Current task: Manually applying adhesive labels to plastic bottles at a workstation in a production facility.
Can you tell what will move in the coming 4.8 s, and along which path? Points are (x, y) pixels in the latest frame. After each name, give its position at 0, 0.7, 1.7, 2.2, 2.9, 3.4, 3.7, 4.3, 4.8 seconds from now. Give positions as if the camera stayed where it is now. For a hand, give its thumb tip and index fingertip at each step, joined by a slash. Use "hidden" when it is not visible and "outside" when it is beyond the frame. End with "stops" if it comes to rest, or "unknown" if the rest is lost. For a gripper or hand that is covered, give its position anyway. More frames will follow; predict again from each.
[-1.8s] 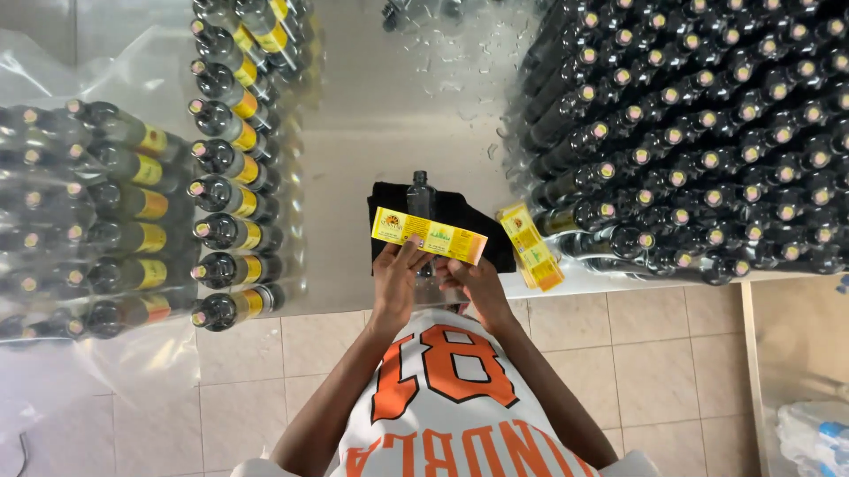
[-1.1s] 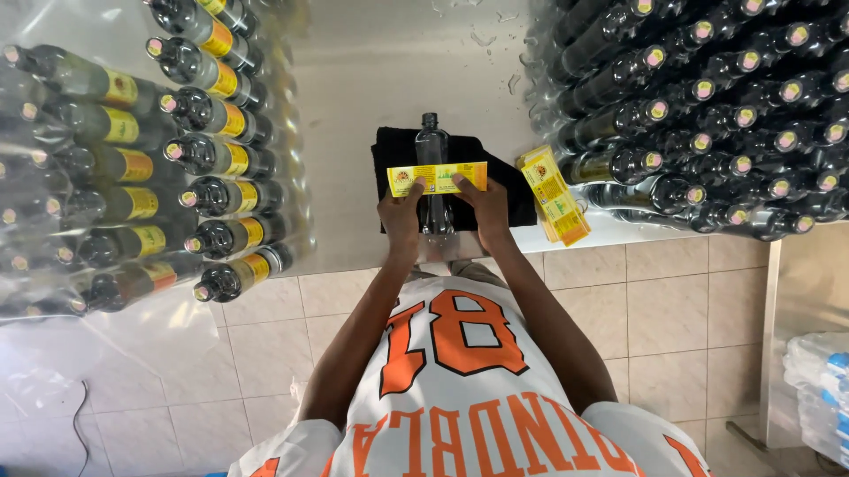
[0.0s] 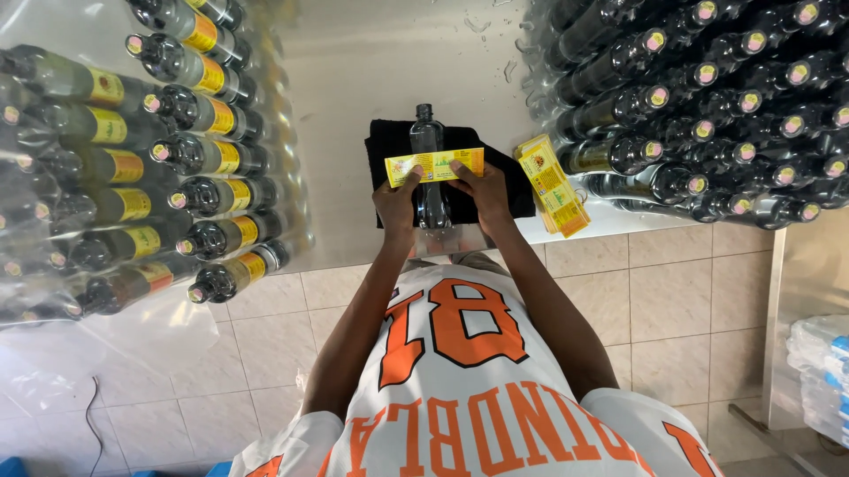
clear plastic bottle with black cap: (428, 167) (428, 167) (425, 161) (486, 155) (498, 175) (464, 176) (445, 154) (466, 168) (474, 170)
yellow adhesive label: (435, 167) (434, 167) (424, 161) (477, 170) (500, 211) (481, 210) (464, 187) (471, 175) (477, 185)
left hand: (424, 164)/(418, 175) (423, 165)/(419, 176) (416, 161)/(413, 170) (455, 174)/(413, 130) (456, 179)/(471, 163) (432, 169)/(460, 147) (428, 151)/(457, 136) (474, 194)/(446, 134) (490, 200)/(457, 137)
right hand: (450, 161)/(454, 164) (448, 162)/(452, 165) (446, 174)/(451, 161) (443, 209)/(463, 168) (441, 199)/(478, 153) (443, 215)/(479, 175) (430, 228)/(461, 178) (464, 231)/(462, 201) (463, 239)/(478, 218)

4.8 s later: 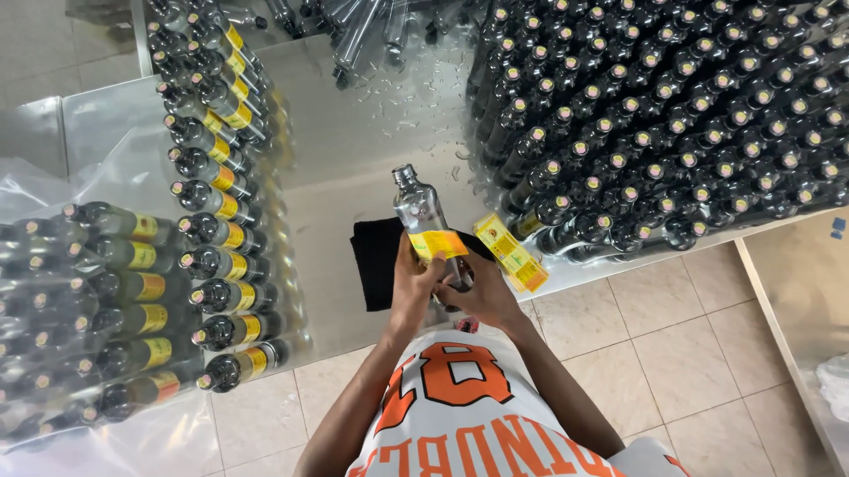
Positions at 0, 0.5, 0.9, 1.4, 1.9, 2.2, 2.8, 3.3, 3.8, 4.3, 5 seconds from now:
clear plastic bottle with black cap: (430, 233) (433, 227) (430, 232) (422, 240) (423, 245) (412, 242) (277, 173) (250, 145) (234, 133) stops
yellow adhesive label: (435, 245) (437, 242) (435, 242) (431, 247) (430, 247) (421, 251) (288, 178) (264, 154) (246, 142) stops
left hand: (447, 255)/(416, 216) (455, 252)/(439, 224) (444, 244)/(435, 218) (432, 238)/(415, 201) (455, 255)/(440, 227) (452, 282)/(434, 253) (310, 187)/(276, 181) (284, 158)/(242, 160) (274, 170)/(257, 178) (448, 93)/(436, 65) (419, 135)/(393, 106)
right hand: (431, 287)/(441, 272) (430, 283)/(450, 251) (431, 281)/(456, 240) (434, 279)/(454, 242) (437, 280)/(458, 248) (428, 285)/(443, 249) (437, 292)/(446, 249) (443, 268)/(446, 239) (442, 261)/(442, 240) (448, 253)/(445, 242) (472, 256)/(473, 241)

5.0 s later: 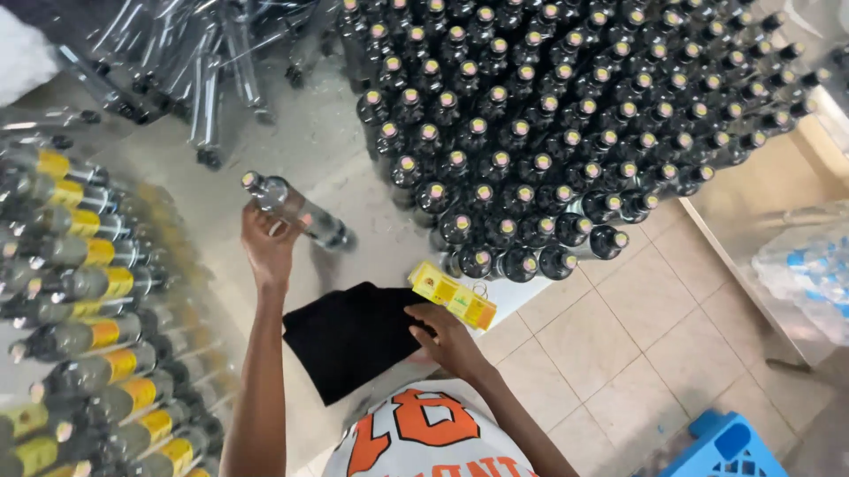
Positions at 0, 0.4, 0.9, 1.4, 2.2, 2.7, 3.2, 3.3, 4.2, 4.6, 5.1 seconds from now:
clear plastic bottle with black cap: (300, 212) (352, 319) (356, 321) (348, 326) (342, 339) (344, 349) stops
yellow adhesive label: hidden hidden hidden hidden hidden hidden hidden hidden (446, 292) (448, 292) (424, 328)
left hand: (312, 219)/(271, 196) (355, 317)/(332, 297) (360, 337)/(350, 321) (351, 336)/(348, 323) (322, 352)/(313, 335) (393, 397)/(383, 324) (343, 358)/(362, 308) (372, 352)/(390, 317) (342, 334)/(349, 309) (352, 348)/(366, 332) (395, 341)/(381, 313)
right hand: (410, 330)/(406, 310) (359, 346)/(365, 302) (359, 348)/(371, 314) (352, 351)/(361, 320) (343, 357)/(350, 324) (395, 308)/(372, 274) (359, 368)/(338, 311) (386, 328)/(368, 284) (433, 310)/(435, 294) (442, 303)/(441, 299) (435, 326)/(428, 324)

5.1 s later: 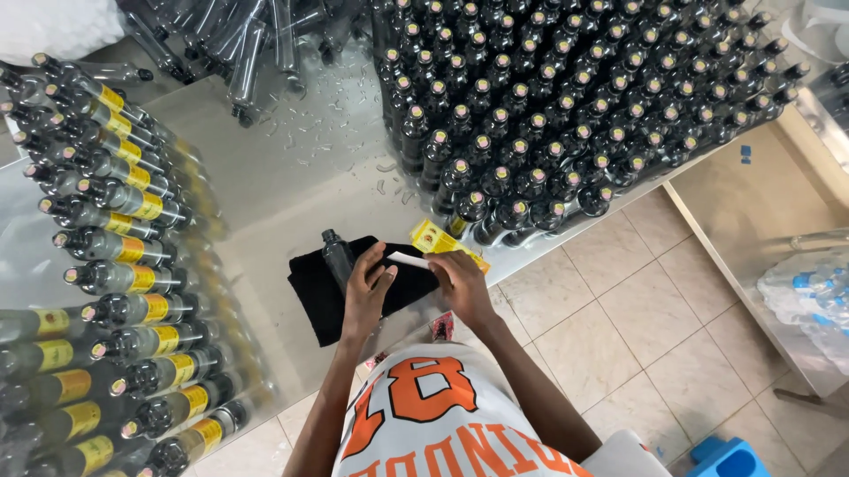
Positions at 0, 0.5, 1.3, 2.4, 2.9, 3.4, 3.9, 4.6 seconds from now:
yellow adhesive label: (422, 262) (418, 265) (391, 268) (393, 263) (390, 259) (398, 265) (416, 226) (385, 236)
white label backing paper: (409, 260) (412, 264) (387, 266) (387, 272) (379, 267) (362, 260) (176, 290) (96, 354)
left hand: (394, 267)/(383, 245) (403, 268)/(401, 260) (350, 258)/(351, 248) (394, 280)/(373, 245) (376, 266)/(388, 253) (338, 256)/(353, 252) (109, 323)/(110, 301) (97, 408)/(85, 386)
right hand: (433, 264)/(426, 261) (408, 275)/(412, 250) (417, 278)/(417, 272) (405, 266)/(399, 261) (396, 269)/(386, 260) (407, 262)/(401, 253) (460, 226)/(457, 217) (414, 232)/(411, 223)

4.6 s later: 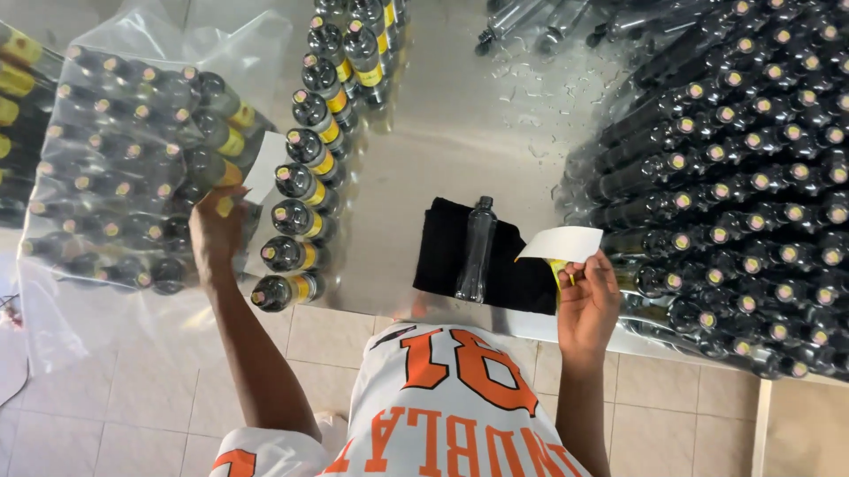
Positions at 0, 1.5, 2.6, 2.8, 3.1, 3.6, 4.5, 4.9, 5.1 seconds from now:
yellow adhesive label: (558, 245) (371, 246) (460, 246) (476, 255) (483, 263) (482, 247) stops
left hand: (238, 213)/(242, 190) (355, 250)/(346, 237) (450, 247)/(446, 246) (459, 255)/(460, 255) (471, 253)/(466, 255) (471, 237)/(462, 245) (466, 238)/(459, 244) stops
right hand: (592, 263)/(592, 251) (460, 258)/(497, 243) (501, 267)/(494, 261) (519, 265)/(499, 266) (499, 258)/(501, 268) (493, 243)/(496, 248) stops

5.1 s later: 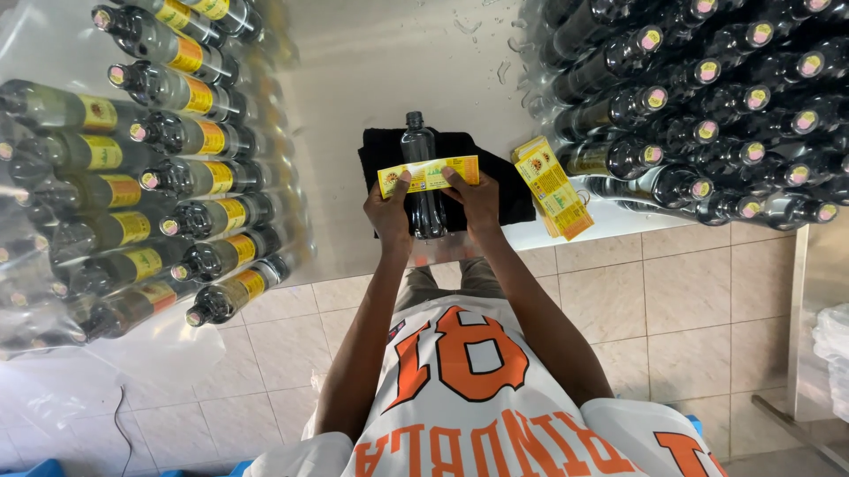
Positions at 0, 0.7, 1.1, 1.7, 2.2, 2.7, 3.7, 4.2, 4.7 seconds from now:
clear plastic bottle with black cap: (422, 175) (422, 175) (418, 182) (408, 219) (358, 255) (367, 269) (381, 317) (350, 308) (343, 239)
yellow adhesive label: (428, 175) (429, 177) (423, 179) (419, 205) (374, 233) (389, 260) (421, 334) (399, 298) (382, 226)
left hand: (407, 173)/(403, 179) (408, 175)/(404, 182) (411, 177)/(405, 183) (392, 223)/(361, 196) outside (334, 352)/(325, 328) (344, 267)/(397, 246) (135, 360)/(96, 319) unknown
right hand: (440, 167)/(448, 169) (438, 170)/(447, 172) (435, 189)/(443, 182) (418, 255)/(418, 216) (377, 285)/(344, 211) (400, 273)/(414, 210) (394, 329)/(401, 291) (376, 333)/(377, 311) (376, 274)/(360, 247)

